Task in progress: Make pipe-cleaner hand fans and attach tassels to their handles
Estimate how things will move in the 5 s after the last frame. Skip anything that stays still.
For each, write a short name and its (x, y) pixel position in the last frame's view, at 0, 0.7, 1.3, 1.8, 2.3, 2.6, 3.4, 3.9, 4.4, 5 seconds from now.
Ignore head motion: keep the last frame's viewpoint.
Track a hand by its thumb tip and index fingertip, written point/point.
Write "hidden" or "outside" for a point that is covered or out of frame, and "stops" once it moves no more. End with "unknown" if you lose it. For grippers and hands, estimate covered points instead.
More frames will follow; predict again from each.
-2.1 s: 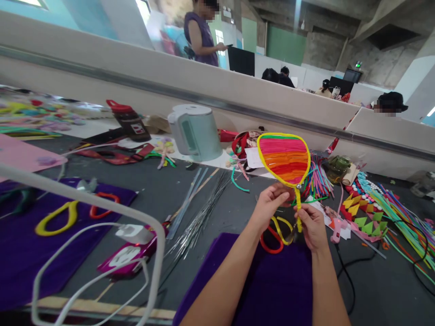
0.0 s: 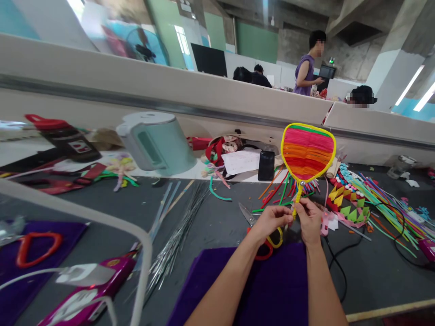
rainbow-striped pipe-cleaner fan with yellow rim and tassel: (307, 154) (304, 155) (293, 153) (302, 153) (309, 152) (317, 154) (305, 149) (313, 153) (300, 156) (300, 154)
left hand: (297, 219)/(294, 220) (292, 215)/(286, 219) (282, 210)/(285, 208) (293, 220)/(291, 219) (293, 219)/(289, 220) (293, 218)/(291, 218) (297, 213)/(290, 217) (287, 204)/(289, 213) (298, 224)/(293, 219) (296, 220)/(294, 220)

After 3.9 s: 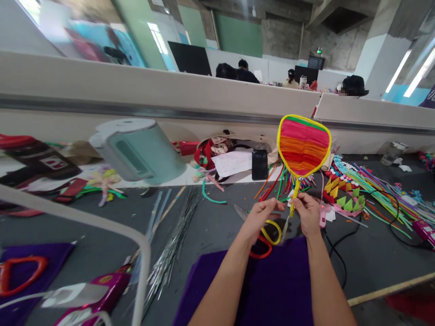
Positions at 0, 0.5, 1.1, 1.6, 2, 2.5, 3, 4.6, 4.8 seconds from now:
rainbow-striped pipe-cleaner fan with yellow rim and tassel: (304, 148) (291, 151) (291, 149) (294, 149) (300, 150) (245, 169) (270, 173) (257, 189) (258, 185)
left hand: (281, 201)/(285, 210) (293, 220)/(289, 215) (292, 216)/(289, 216) (295, 229)/(293, 220) (273, 206)/(278, 199) (252, 192)/(252, 190) (280, 203)/(279, 198) (229, 186)/(229, 187) (228, 184)/(232, 185)
right hand: (293, 199)/(291, 199) (290, 201)/(288, 200) (290, 201)/(288, 202) (290, 201)/(288, 201) (291, 201)/(290, 200) (267, 216)/(265, 215) (280, 201)/(280, 199) (285, 201)/(284, 198) (284, 201)/(284, 198)

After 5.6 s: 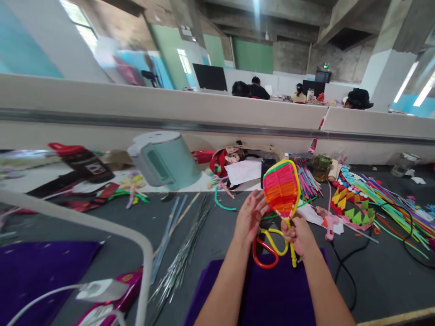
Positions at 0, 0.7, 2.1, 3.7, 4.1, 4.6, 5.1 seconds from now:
rainbow-striped pipe-cleaner fan with yellow rim and tassel: (281, 189) (269, 195) (283, 203) (277, 191) (283, 196) (289, 196) (279, 191)
left hand: (256, 196)/(258, 192) (269, 203)/(268, 197) (263, 202)/(268, 194) (276, 205)/(276, 189) (281, 215)/(281, 193) (287, 220)/(286, 201) (278, 209)/(275, 202)
right hand: (286, 215)/(287, 218) (279, 217)/(280, 206) (297, 209)/(297, 205) (294, 204)/(296, 208) (303, 201)/(298, 202) (300, 206)/(299, 204) (295, 206)/(291, 205)

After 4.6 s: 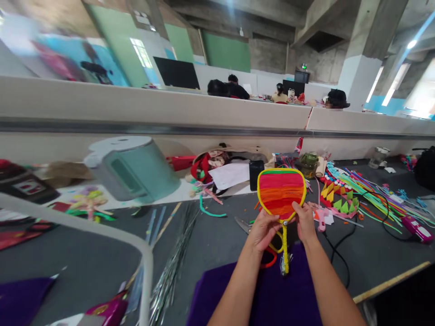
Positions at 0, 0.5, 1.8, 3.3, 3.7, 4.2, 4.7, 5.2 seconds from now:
rainbow-striped pipe-cleaner fan with yellow rim and tassel: (281, 195) (271, 191) (255, 189) (273, 161) (287, 159) (291, 154) (293, 151) hidden
left hand: (282, 217)/(279, 200) (272, 208)/(268, 202) (258, 206)/(256, 205) (271, 175)/(270, 173) (262, 189)/(264, 189) (257, 200)/(260, 198) (256, 202)/(259, 200) (254, 204)/(257, 201)
right hand: (293, 203)/(291, 201) (288, 203)/(284, 203) (272, 226)/(267, 226) (276, 177)/(276, 181) (289, 169)/(289, 175) (288, 158)/(290, 158) (289, 153)/(292, 152) unknown

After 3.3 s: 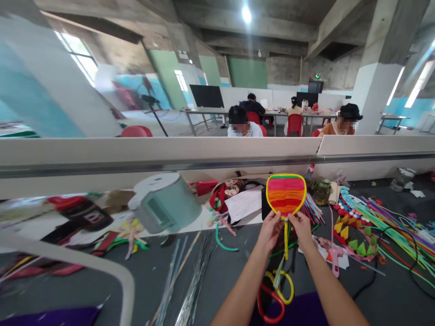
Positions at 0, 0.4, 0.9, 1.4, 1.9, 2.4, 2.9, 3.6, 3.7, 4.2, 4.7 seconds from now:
rainbow-striped pipe-cleaner fan with yellow rim and tassel: (285, 196) (300, 190) (304, 180) (307, 174) hidden hidden hidden hidden hidden hidden hidden
left hand: (283, 212)/(283, 208) (274, 225)/(277, 222) (270, 238)/(273, 233) (268, 239)/(272, 234) (267, 240)/(270, 235) (264, 238)/(268, 233) (258, 240)/(258, 240) (264, 240)/(262, 237) (265, 239)/(262, 236) (274, 241)/(273, 237) (280, 242)/(278, 237)
right hand: (288, 214)/(288, 216) (302, 202)/(302, 207) (302, 184)/(304, 183) (302, 176)/(306, 175) unknown

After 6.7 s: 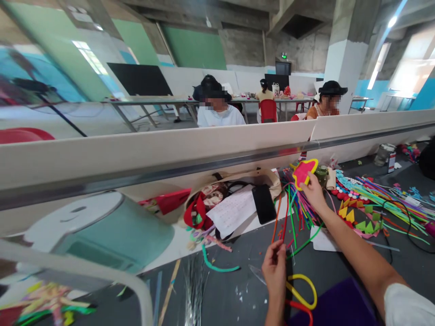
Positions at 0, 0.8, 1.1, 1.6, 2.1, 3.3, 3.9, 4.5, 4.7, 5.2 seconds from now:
pink pipe-cleaner fan with wavy yellow rim: (304, 173) (326, 221) (310, 214) (272, 208) (266, 211) (278, 211) (281, 211) (280, 215) (280, 219) (282, 213)
left hand: (285, 247)/(282, 244) (307, 263)/(312, 255) (305, 264)/(304, 246) (289, 250)/(285, 237) (286, 249)/(281, 237) (295, 252)/(289, 242) (294, 252)/(288, 243) (293, 251)/(289, 244) (292, 252)/(289, 245) (299, 257)/(295, 248)
right hand: (302, 183)/(306, 170) (335, 205)/(333, 198) (334, 195)/(326, 192) (299, 265)/(295, 257) (299, 285)/(298, 292) (297, 274)/(297, 273) (297, 275)/(297, 279) (297, 272)/(301, 280) (296, 272)/(301, 281) (305, 253)/(307, 254)

